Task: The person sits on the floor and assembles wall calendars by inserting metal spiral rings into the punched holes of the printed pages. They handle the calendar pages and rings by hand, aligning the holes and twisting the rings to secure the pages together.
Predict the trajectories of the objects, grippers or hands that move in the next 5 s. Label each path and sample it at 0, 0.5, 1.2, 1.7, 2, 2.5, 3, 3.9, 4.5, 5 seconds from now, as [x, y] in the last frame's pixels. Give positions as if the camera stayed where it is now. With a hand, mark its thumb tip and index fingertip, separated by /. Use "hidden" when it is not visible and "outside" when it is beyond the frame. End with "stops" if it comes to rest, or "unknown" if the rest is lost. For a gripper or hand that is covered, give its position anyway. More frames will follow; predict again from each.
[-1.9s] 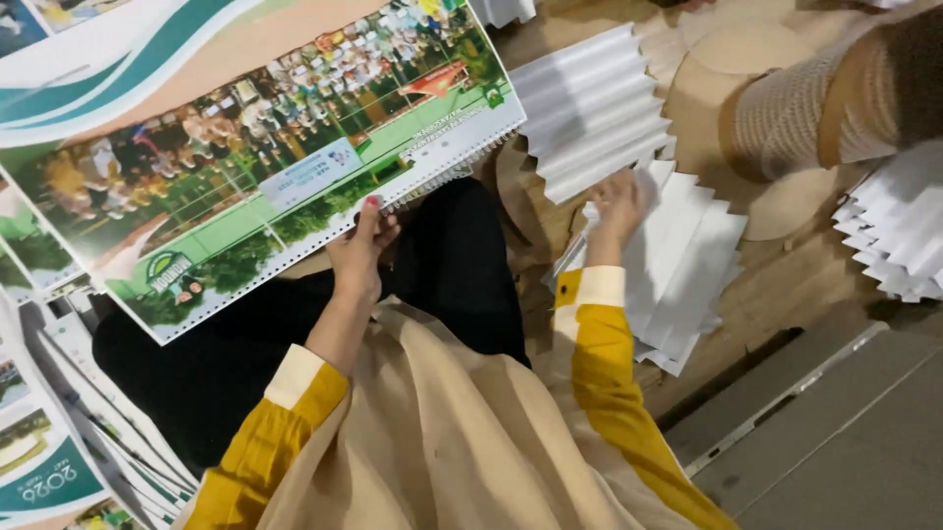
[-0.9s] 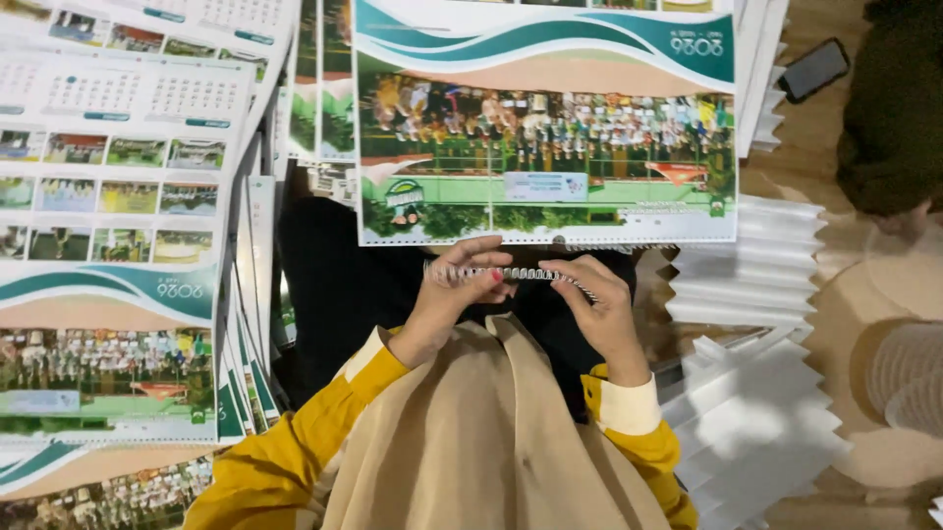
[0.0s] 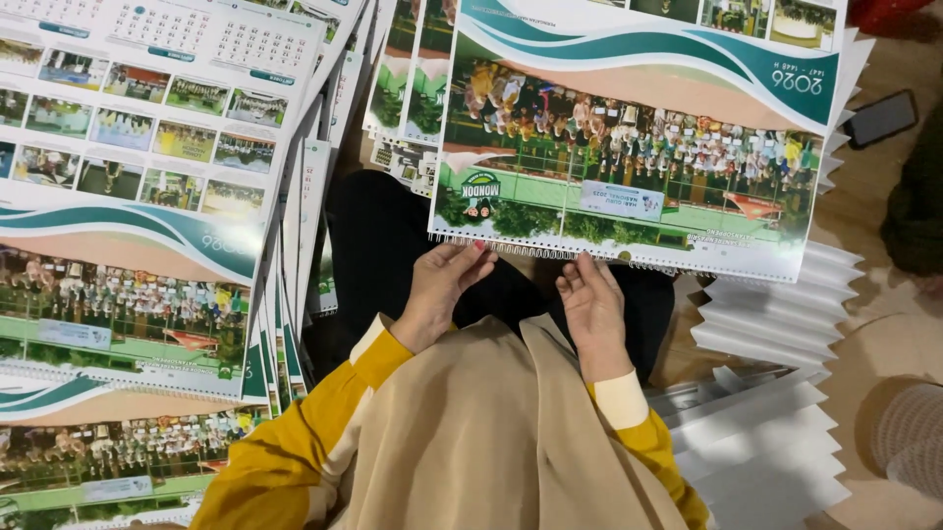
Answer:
2026 wall calendar with group photo: [641, 96] [639, 95] [640, 95] [642, 94] [640, 95] [644, 94] [644, 92] [570, 46] outside [113, 93]
metal spiral binding wire: [553, 253] [547, 250] [549, 248] [547, 248] [546, 250] [549, 250] [547, 250] [486, 254] [398, 194] [35, 334]
left hand: [480, 245]/[482, 248] [483, 235]/[481, 243] [470, 232]/[464, 236] [473, 226]/[467, 232] [467, 235]/[462, 241] [478, 230]/[469, 229] [476, 233]/[467, 236] [509, 228]/[491, 245] [353, 146]/[334, 150] [36, 287]/[0, 298]
right hand: [584, 258]/[585, 262] [584, 251]/[588, 260] [583, 251]/[580, 258] [580, 248]/[582, 259] [585, 250]/[583, 258] [553, 251]/[558, 254] [567, 244]/[571, 259] [679, 289]/[653, 274] [655, 252]/[624, 235] [715, 217]/[708, 208]

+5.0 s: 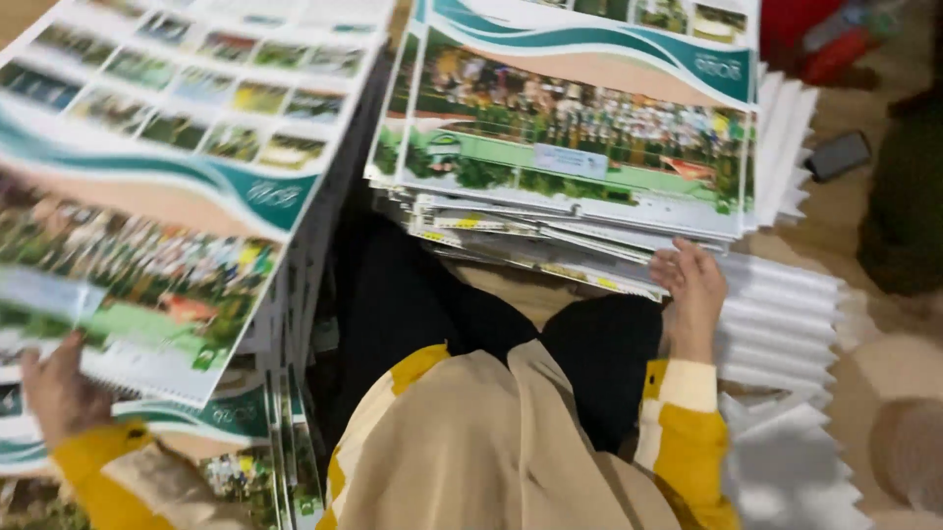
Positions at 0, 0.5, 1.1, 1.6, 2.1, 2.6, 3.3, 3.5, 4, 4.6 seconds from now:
2026 wall calendar with group photo: [155, 162] [184, 245] stops
left hand: [73, 331]/[39, 343] [130, 321]/[101, 330] [601, 227]/[619, 196] [623, 186]/[690, 175] [608, 216]/[635, 194] [623, 200]/[642, 188] [629, 191]/[645, 173] [626, 175]/[655, 163] [641, 198]/[658, 176] [636, 166]/[672, 163]
right hand: [682, 250]/[677, 243] [741, 243]/[740, 232] [700, 257]/[698, 246] [713, 255]/[712, 244] [733, 238]/[747, 228] [751, 240]/[742, 226] [705, 196]/[711, 191] [702, 201]/[708, 193] [680, 213]/[702, 199] [680, 210]/[676, 213]

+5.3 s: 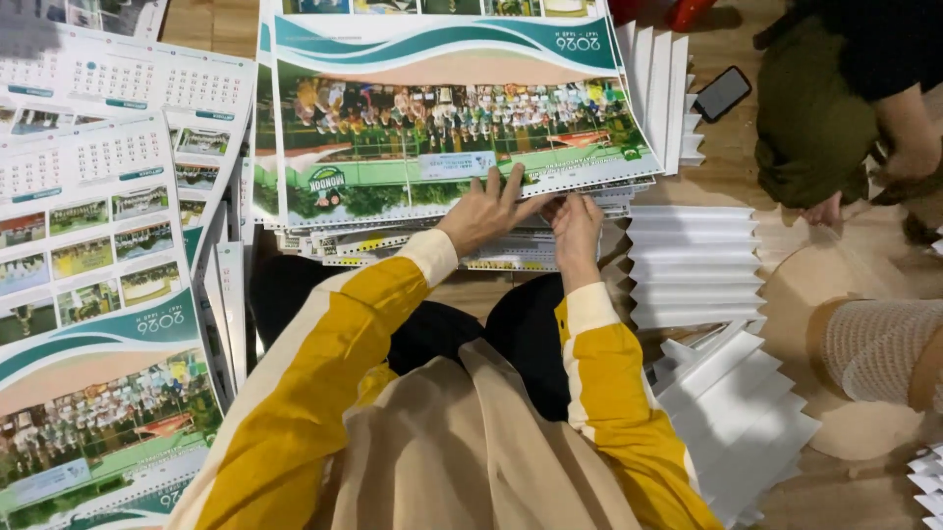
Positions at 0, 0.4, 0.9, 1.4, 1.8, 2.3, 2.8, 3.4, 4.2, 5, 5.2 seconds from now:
2026 wall calendar with group photo: [454, 81] [457, 80] [453, 76] [485, 151] [579, 203] [635, 264] [480, 214] [495, 50] outside [445, 103] [442, 110]
left hand: [511, 201]/[548, 189] [505, 207]/[520, 183] [215, 253]/[304, 249] [332, 237]/[326, 230] [436, 285]/[441, 230] [480, 327]/[530, 264] [305, 258]/[306, 255] [285, 104]/[252, 59] [288, 25]/outside [288, 214]/[276, 202] [283, 208]/[251, 174]
right hand: [570, 192]/[569, 206] [588, 195]/[569, 192] [560, 238]/[559, 228] [662, 285]/[662, 269] [692, 315]/[686, 321] [675, 356]/[687, 347] [636, 297]/[641, 278] [696, 124]/[712, 110] [652, 122]/[696, 104] [600, 204]/[627, 175] [602, 199]/[631, 171]

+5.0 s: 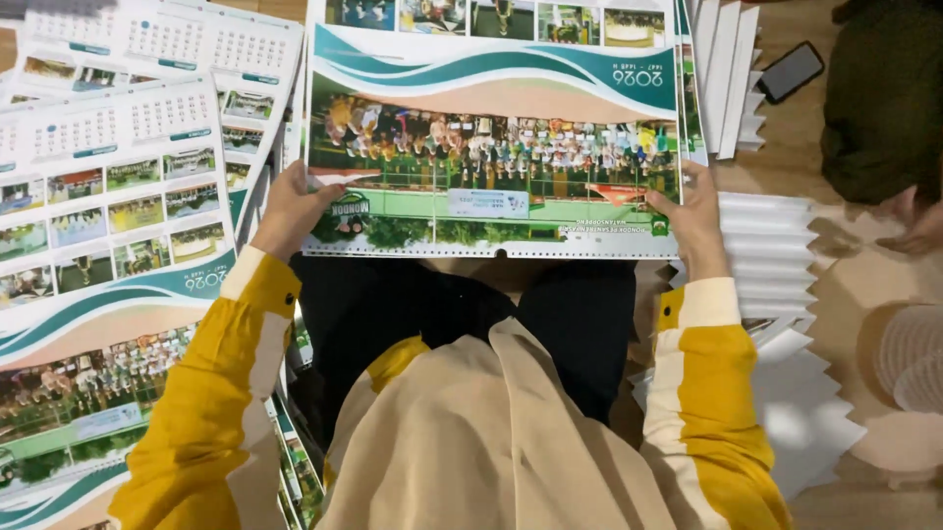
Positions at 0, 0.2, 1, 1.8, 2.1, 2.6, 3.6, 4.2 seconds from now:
2026 wall calendar with group photo: [494, 81] [489, 91] [489, 93] [494, 96] [503, 98] [498, 101] stops
left hand: [329, 191]/[318, 178] [326, 186]/[296, 149] [331, 249]/[301, 204] [347, 254]/[322, 228] [400, 253]/[400, 246] [396, 256]/[402, 247] [293, 230]/[284, 212] [348, 243]/[299, 196]
right hand: [650, 194]/[682, 164] [653, 189]/[688, 160] [663, 255]/[683, 224] [562, 260]/[578, 250] [422, 254]/[426, 235] [409, 250]/[416, 246] [677, 223]/[703, 205] [645, 253]/[687, 211]

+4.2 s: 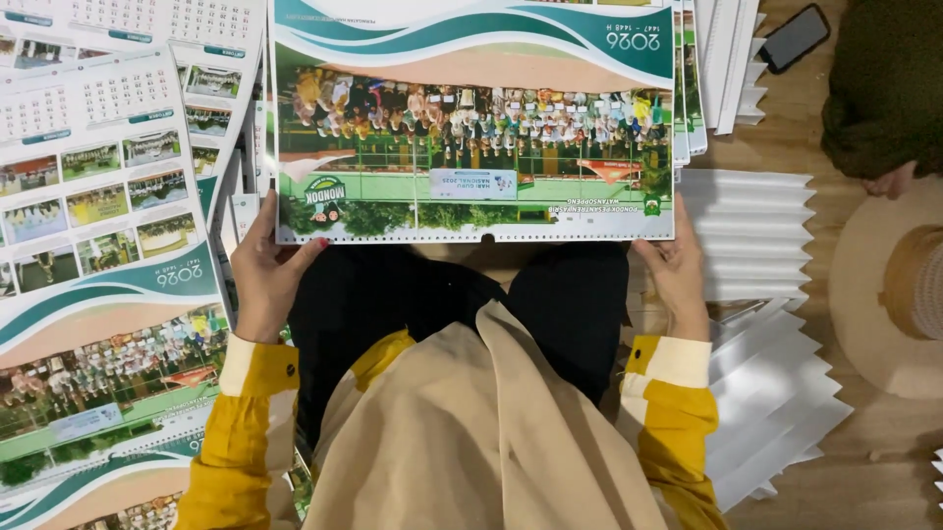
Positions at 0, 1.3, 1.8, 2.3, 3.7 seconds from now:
right hand: [637, 241]/[681, 195] [632, 241]/[681, 194] [253, 371]/[227, 354] [362, 301]/[342, 307] [743, 445]/[732, 442]

